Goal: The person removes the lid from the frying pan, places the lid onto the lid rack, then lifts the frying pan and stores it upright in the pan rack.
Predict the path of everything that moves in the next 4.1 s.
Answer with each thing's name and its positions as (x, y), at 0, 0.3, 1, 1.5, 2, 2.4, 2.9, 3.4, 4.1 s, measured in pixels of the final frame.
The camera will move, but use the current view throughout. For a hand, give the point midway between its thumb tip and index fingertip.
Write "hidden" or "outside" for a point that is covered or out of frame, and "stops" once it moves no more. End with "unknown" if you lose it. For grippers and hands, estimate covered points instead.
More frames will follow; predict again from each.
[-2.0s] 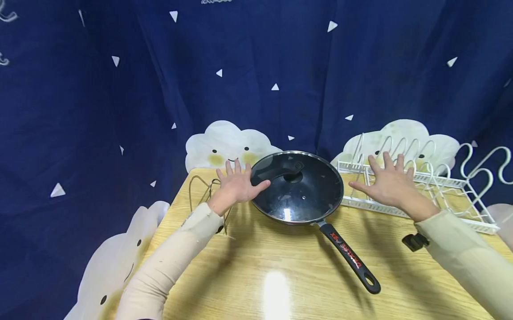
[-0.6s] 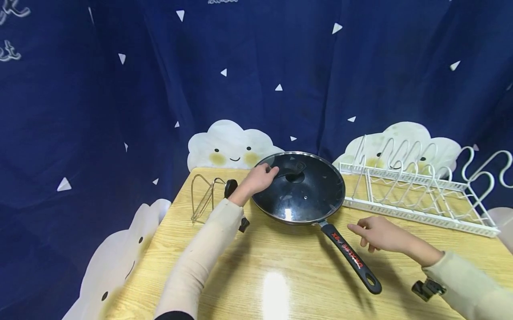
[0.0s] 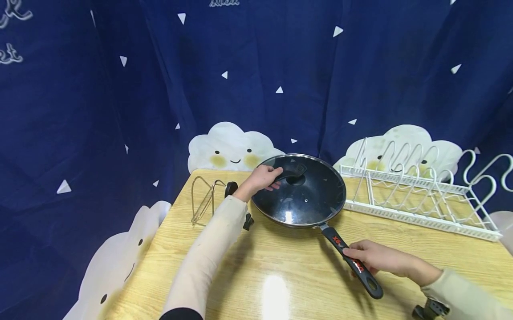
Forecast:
glass lid with black handle: (299, 188) (299, 188) (300, 188) (299, 188) (299, 189) (298, 188) (299, 186) (300, 181) (295, 164)
left hand: (283, 173) (285, 169) (289, 179) (289, 179) (290, 180) (291, 181) (292, 181) (293, 181) (293, 173)
right hand: (348, 256) (342, 254) stops

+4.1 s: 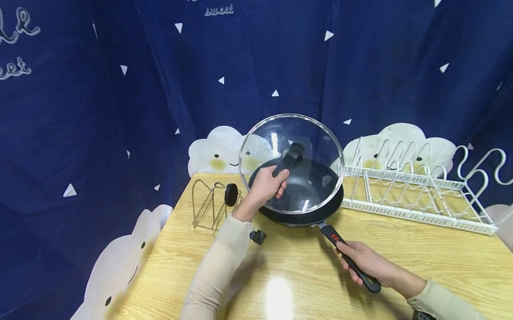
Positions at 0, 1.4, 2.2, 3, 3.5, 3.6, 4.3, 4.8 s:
glass lid with black handle: (292, 164) (235, 148) (201, 147) (178, 147) (171, 147) (170, 147) (165, 142) (159, 145)
left hand: (290, 173) (245, 177) (221, 178) (198, 174) (192, 175) (191, 174) (187, 169) (184, 169)
right hand: (337, 249) (338, 246) (320, 218) (276, 202) (254, 196) (247, 194) (230, 192) (228, 194)

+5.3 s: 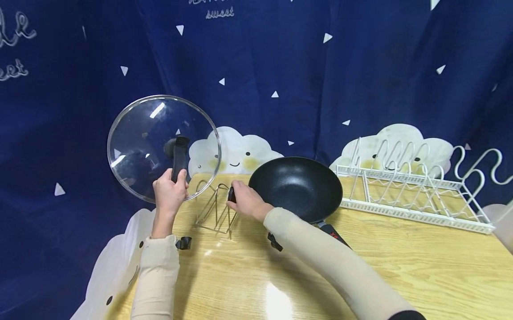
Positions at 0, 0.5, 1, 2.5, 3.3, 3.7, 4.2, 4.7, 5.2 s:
glass lid with black handle: (164, 149) (175, 157) (183, 169) (197, 181) (197, 184) stops
left hand: (186, 174) (192, 180) (196, 187) (209, 195) stops

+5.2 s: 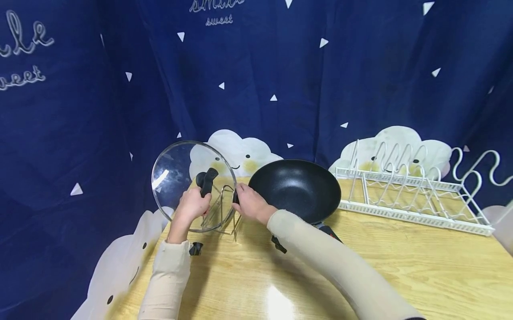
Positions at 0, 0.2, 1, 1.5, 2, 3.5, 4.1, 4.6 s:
left hand: (211, 196) (208, 196) (208, 185) (232, 177) (267, 196) (329, 235) (335, 227) (332, 228)
right hand: (237, 193) (236, 193) (254, 190) (276, 191) (302, 199) (343, 252) (342, 257) (336, 262)

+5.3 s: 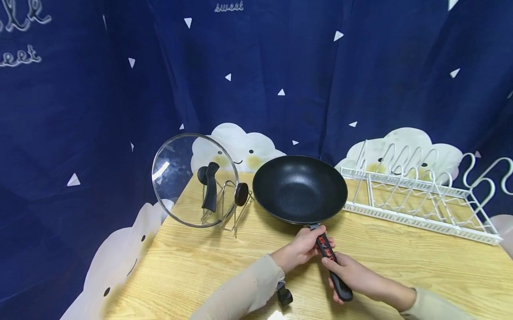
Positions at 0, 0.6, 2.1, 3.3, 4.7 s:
black frying pan: (300, 191) (300, 190) (300, 189) (305, 182) (298, 150)
left hand: (329, 229) (322, 229) (318, 228) (319, 219) (329, 213)
right hand: (325, 264) (313, 260) (300, 262) (306, 257) (316, 256)

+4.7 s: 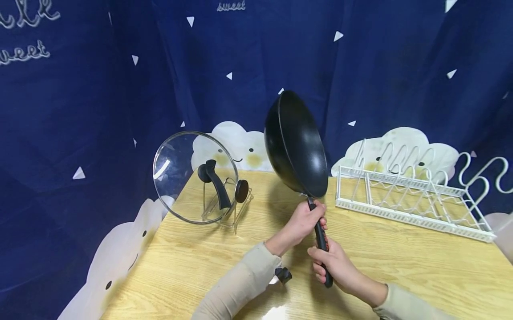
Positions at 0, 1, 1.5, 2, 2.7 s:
black frying pan: (297, 148) (334, 122) (361, 115) (384, 111) (408, 120)
left hand: (327, 209) (361, 211) (381, 211) (400, 202) (414, 214)
right hand: (314, 251) (345, 246) (362, 243) (377, 242) (390, 247)

